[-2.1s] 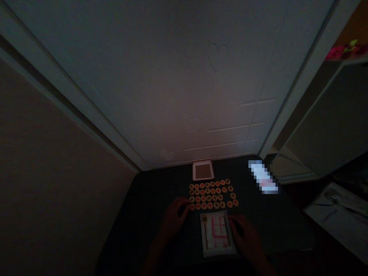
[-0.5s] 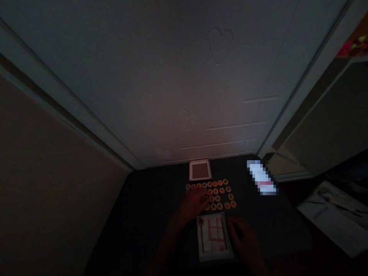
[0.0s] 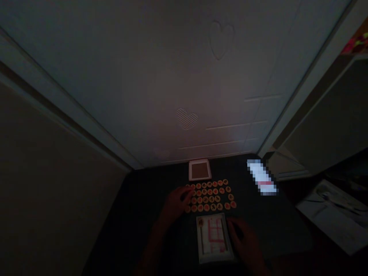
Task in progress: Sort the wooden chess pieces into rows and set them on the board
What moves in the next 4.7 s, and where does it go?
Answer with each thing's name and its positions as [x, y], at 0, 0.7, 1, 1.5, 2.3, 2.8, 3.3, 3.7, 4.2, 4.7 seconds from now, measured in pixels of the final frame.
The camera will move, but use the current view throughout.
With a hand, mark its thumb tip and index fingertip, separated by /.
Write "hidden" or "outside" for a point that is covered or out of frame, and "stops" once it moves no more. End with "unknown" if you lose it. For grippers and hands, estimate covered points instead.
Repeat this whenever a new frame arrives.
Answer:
round wooden chess piece: [213, 207] [213, 207] [213, 207] [213, 207] [213, 208] [214, 207] [214, 207] [215, 207] [205, 208] hidden
left hand: [191, 193]/[193, 191] [177, 206]/[179, 203] [177, 206]/[179, 203] [208, 209]/[210, 207] [213, 211]/[213, 210] [215, 211]/[212, 209] [215, 208]/[216, 204] [214, 209]/[214, 205] [207, 213]/[208, 207] [199, 261]/[203, 253]
right hand: [231, 226]/[226, 222] [230, 225]/[228, 223] [231, 226]/[228, 223] [231, 226]/[228, 223] [231, 225]/[227, 222] [227, 227]/[225, 224] [226, 227]/[226, 224] [226, 227]/[225, 224] [226, 226]/[225, 222] [221, 210]/[217, 202]

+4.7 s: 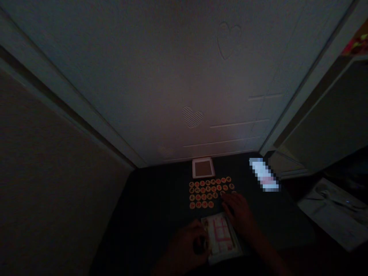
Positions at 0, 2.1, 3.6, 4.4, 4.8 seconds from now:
right hand: [226, 205]/[221, 198] [236, 215]/[231, 204] [211, 237]/[207, 236] [212, 235]/[206, 235] [219, 236]/[212, 230]

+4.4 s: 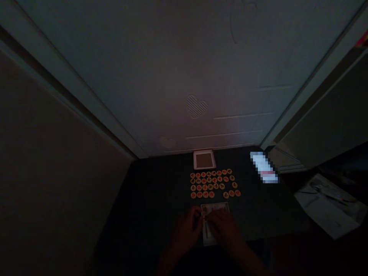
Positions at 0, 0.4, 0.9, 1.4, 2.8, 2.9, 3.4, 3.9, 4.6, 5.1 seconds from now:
left hand: [201, 218]/[203, 213] [204, 218]/[207, 210] [204, 216]/[207, 210] [204, 216]/[207, 208] [193, 199]/[195, 195] [194, 194]/[195, 191] [198, 182]/[200, 181] [199, 181]/[199, 182] [199, 181]/[197, 182] [202, 188]/[198, 185]
right hand: [212, 223]/[207, 222] [219, 224]/[212, 218] [232, 216]/[228, 210] [231, 215]/[228, 210] [232, 210]/[229, 206] stops

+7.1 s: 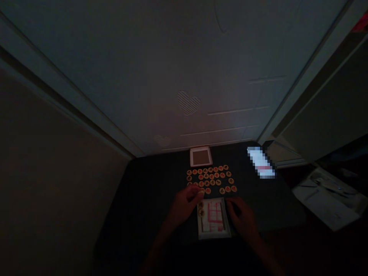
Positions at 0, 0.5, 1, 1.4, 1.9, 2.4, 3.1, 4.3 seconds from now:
round wooden chess piece: [201, 192] [207, 203] hidden hidden hidden [206, 204] stops
left hand: [202, 194]/[202, 192] [208, 204]/[210, 203] [211, 213]/[214, 213] [208, 211]/[211, 209] [207, 208]/[209, 204] [204, 211]/[205, 201] [202, 212]/[203, 205] [201, 209]/[199, 200]

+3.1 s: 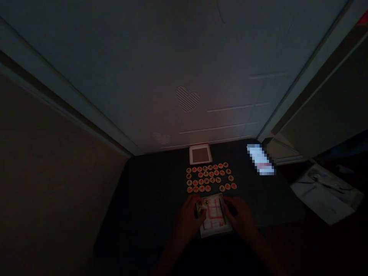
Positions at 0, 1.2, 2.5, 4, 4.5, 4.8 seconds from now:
round wooden chess piece: [189, 176] [189, 176] [188, 176] [181, 181] [187, 185] [195, 186]
left hand: [201, 210]/[203, 202] [200, 207]/[199, 198] [188, 174]/[185, 174] [182, 183]/[182, 181] [188, 186]/[186, 185] [197, 191]/[199, 188]

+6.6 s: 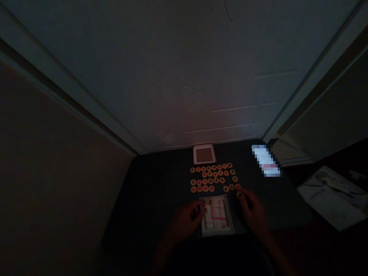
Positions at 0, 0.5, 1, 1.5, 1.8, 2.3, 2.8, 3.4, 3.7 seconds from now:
left hand: [203, 211]/[205, 209] [201, 214]/[208, 211] [204, 213]/[208, 209] [203, 214]/[207, 209] [203, 214]/[206, 209] [204, 212]/[207, 207] [204, 212]/[207, 208] [206, 207]/[205, 196] [207, 205]/[210, 197]

